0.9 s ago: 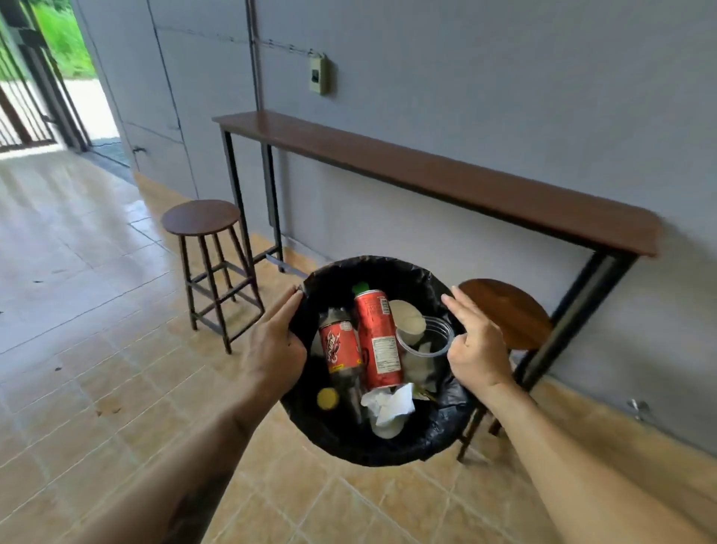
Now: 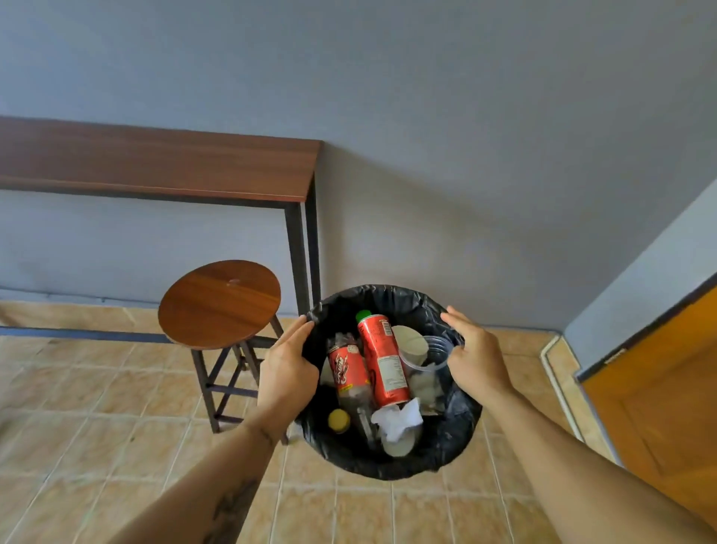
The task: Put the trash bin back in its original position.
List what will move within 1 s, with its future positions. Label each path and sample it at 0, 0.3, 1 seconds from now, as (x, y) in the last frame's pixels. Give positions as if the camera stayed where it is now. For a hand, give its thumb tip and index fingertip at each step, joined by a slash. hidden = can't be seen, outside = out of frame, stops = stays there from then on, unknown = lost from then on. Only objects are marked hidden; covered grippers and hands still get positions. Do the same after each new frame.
round trash bin with black liner and rubbish: (387, 381) (403, 336) (379, 346)
left hand: (302, 357)/(318, 314) (338, 318)/(347, 285) (343, 341)/(344, 324)
right hand: (463, 353)/(444, 312) (463, 321)/(449, 290) (414, 341)/(408, 326)

